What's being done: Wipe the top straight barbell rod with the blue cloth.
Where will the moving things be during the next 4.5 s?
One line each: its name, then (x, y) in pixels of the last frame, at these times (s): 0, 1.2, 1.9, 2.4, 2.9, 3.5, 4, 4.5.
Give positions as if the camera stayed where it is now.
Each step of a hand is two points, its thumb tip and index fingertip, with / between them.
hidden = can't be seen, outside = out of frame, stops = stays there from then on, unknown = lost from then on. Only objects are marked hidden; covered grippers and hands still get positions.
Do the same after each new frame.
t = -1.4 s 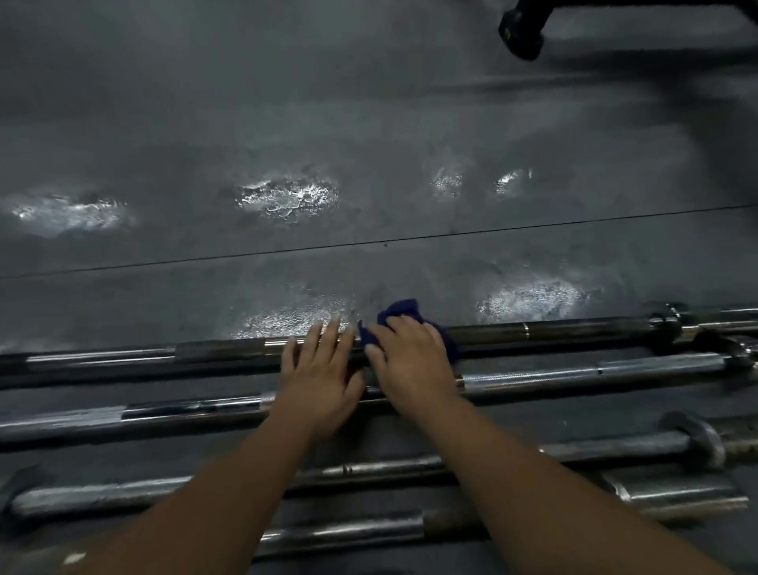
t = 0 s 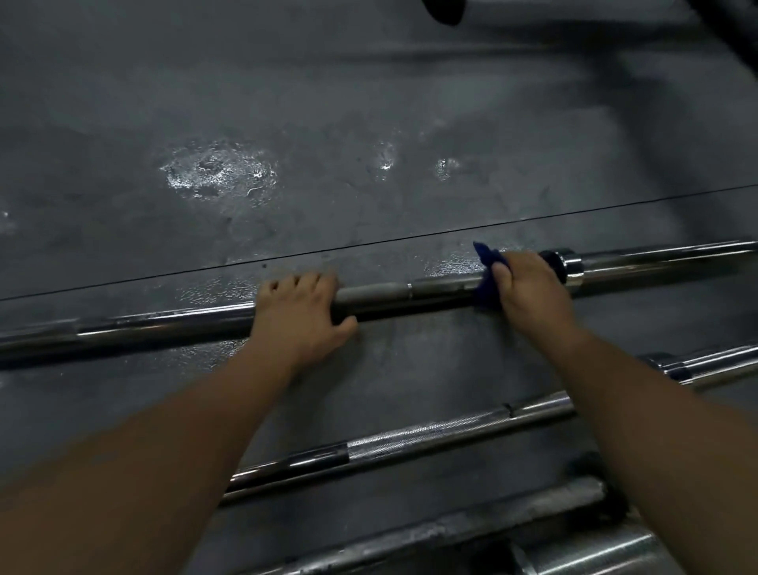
blue cloth: (490, 275) (305, 373) (390, 372) (407, 332) (402, 349) (371, 297) (370, 341) (212, 381)
long straight steel barbell: (33, 344) outside outside outside outside outside outside outside
left hand: (354, 317)/(334, 285) (286, 429)/(290, 380) (291, 389)/(287, 338) (270, 342)/(258, 308) (280, 368)/(261, 320) (281, 329)/(267, 282) (218, 383)/(234, 331) (100, 421)/(123, 355)
right hand: (501, 266)/(501, 271) (301, 386)/(297, 371) (432, 339)/(420, 329) (456, 326)/(454, 296) (412, 346)/(430, 339) (386, 285)/(376, 283) (310, 343)/(294, 331) (142, 357)/(147, 362)

